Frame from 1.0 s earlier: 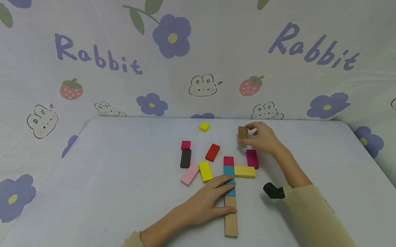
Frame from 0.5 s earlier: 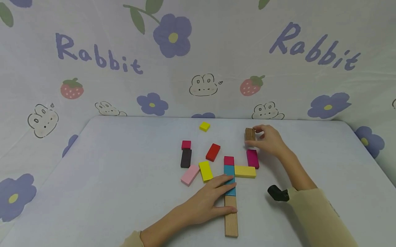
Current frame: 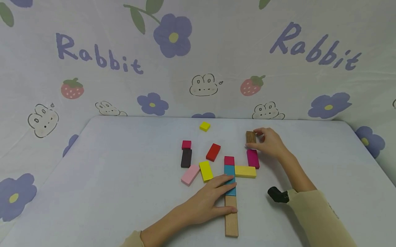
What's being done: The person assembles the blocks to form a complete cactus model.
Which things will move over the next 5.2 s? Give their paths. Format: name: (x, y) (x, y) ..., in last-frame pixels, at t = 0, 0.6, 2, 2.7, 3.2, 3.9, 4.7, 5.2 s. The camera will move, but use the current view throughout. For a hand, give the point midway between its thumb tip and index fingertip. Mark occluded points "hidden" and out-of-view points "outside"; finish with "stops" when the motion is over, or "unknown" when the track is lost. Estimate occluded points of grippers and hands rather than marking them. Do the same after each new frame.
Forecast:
right hand: (249, 137) (250, 136) (250, 141) (250, 141) (250, 138) (241, 140) (219, 156) (213, 165)

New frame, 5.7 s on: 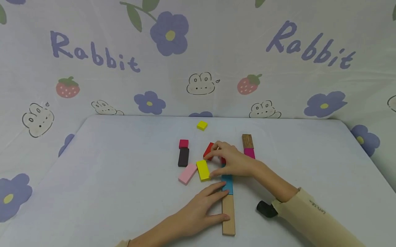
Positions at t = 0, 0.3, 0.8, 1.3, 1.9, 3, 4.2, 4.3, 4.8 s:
bright yellow rectangular block: (204, 170) (204, 170) (205, 168) (210, 162) (219, 152) (227, 145) stops
right hand: (209, 165) (209, 166) (211, 163) (215, 158) (223, 150) (231, 144) (224, 139) (224, 139) (223, 142)

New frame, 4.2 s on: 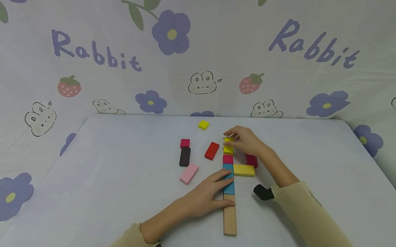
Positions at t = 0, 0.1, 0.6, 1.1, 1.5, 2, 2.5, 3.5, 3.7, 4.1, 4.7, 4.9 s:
red rectangular block: (212, 150) (212, 150) (212, 150) (212, 150) (212, 150) (212, 150) (212, 150) (212, 150) (212, 150) (212, 149) (215, 140) (216, 137)
right hand: (225, 138) (225, 139) (224, 141) (224, 142) (223, 142) (223, 142) (223, 142) (215, 148) (214, 149) (215, 148) (217, 139) (218, 136)

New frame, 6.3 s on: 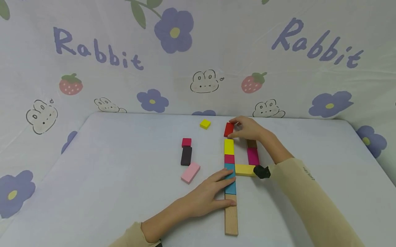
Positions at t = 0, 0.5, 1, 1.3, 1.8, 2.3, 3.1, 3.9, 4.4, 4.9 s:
right hand: (230, 129) (230, 128) (229, 129) (229, 129) (229, 129) (227, 126) (217, 125) (211, 125) stops

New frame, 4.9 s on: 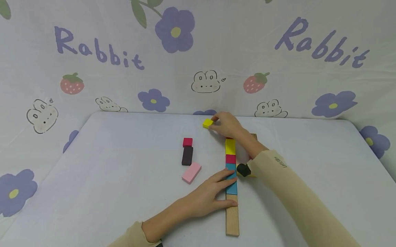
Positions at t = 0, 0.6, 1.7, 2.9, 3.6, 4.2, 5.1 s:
small yellow square block: (208, 123) (219, 120) (230, 122) stops
right hand: (213, 124) (223, 121) (232, 121) (231, 123) (232, 121) (242, 120) (251, 145)

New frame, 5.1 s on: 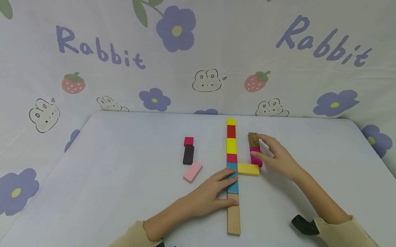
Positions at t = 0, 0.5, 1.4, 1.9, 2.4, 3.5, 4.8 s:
light pink rectangular block: (193, 172) (193, 172) (193, 172) (193, 172) hidden (198, 170) (205, 169)
left hand: (238, 184) (238, 184) (238, 184) (235, 181) (213, 162) (207, 164) (215, 165)

